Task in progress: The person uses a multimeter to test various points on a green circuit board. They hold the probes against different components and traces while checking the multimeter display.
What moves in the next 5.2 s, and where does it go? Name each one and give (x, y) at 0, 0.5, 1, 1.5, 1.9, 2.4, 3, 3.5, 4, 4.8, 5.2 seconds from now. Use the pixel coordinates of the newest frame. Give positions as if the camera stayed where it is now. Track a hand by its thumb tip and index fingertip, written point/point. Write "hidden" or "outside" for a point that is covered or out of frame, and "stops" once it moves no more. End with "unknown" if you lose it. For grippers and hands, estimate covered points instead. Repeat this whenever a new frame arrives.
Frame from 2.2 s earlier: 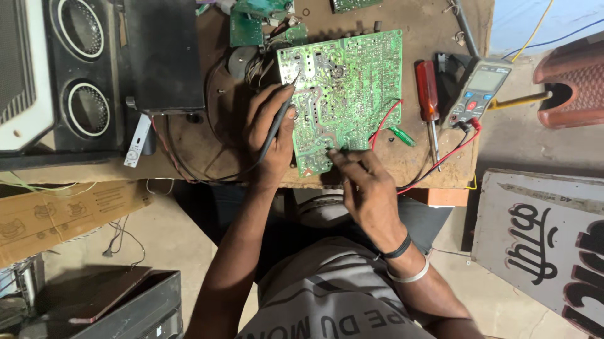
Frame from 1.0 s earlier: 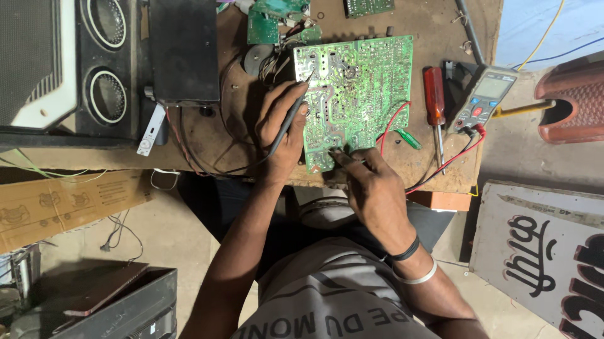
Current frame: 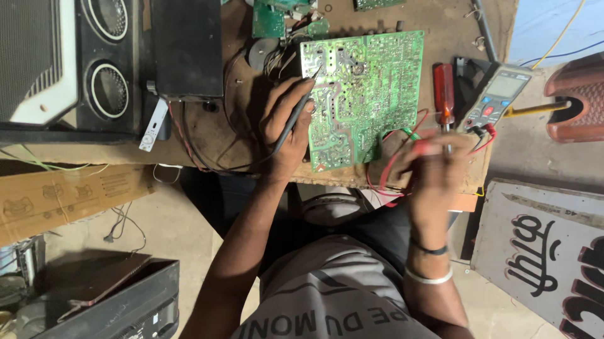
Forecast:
red multimeter probe: (427, 148) (583, 157) (423, 176) (366, 183) (367, 184) (361, 189) (356, 192) (360, 191) (361, 190) (356, 183) (366, 177)
right hand: (431, 146)/(430, 145) (598, 158)/(583, 154) (399, 167)/(406, 163) (343, 162)/(342, 155) (345, 163)/(346, 158) (342, 166)/(343, 162) (340, 167)/(341, 160) (340, 166)/(341, 161) (343, 164)/(344, 158) (339, 158)/(344, 152) (346, 155)/(352, 151)

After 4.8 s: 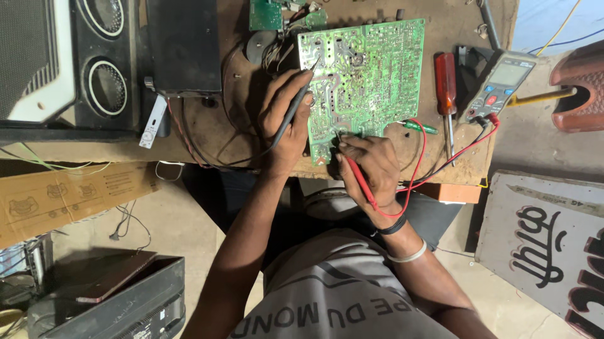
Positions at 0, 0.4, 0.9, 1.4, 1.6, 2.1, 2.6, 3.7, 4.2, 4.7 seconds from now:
red multimeter probe: (359, 176) (368, 170) (373, 174) (367, 178) (369, 180) (370, 177) (382, 169) (365, 185) stops
right hand: (341, 151)/(345, 145) (348, 147)/(354, 143) (352, 153)/(358, 147) (349, 155)/(355, 149) (348, 156)/(354, 151) (349, 155)/(356, 150) (351, 155)/(356, 147) (344, 160)/(350, 155) stops

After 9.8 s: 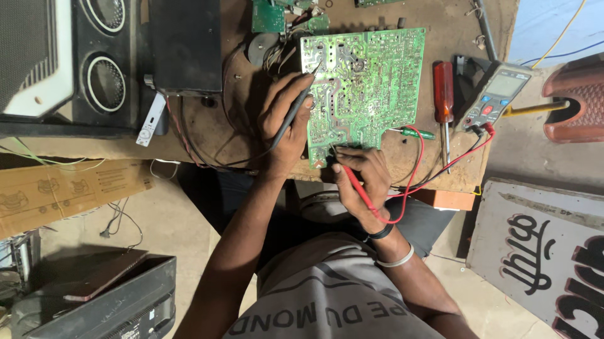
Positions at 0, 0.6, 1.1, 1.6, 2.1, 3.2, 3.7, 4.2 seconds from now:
red multimeter probe: (359, 187) (354, 187) (353, 187) (339, 191) (356, 187) (350, 185) (354, 187) (363, 191)
right hand: (338, 162)/(345, 159) (334, 164)/(340, 160) (332, 164)/(336, 158) (318, 168)/(322, 163) (337, 163)/(341, 156) (328, 162)/(333, 157) (333, 162)/(337, 157) (344, 167)/(348, 162)

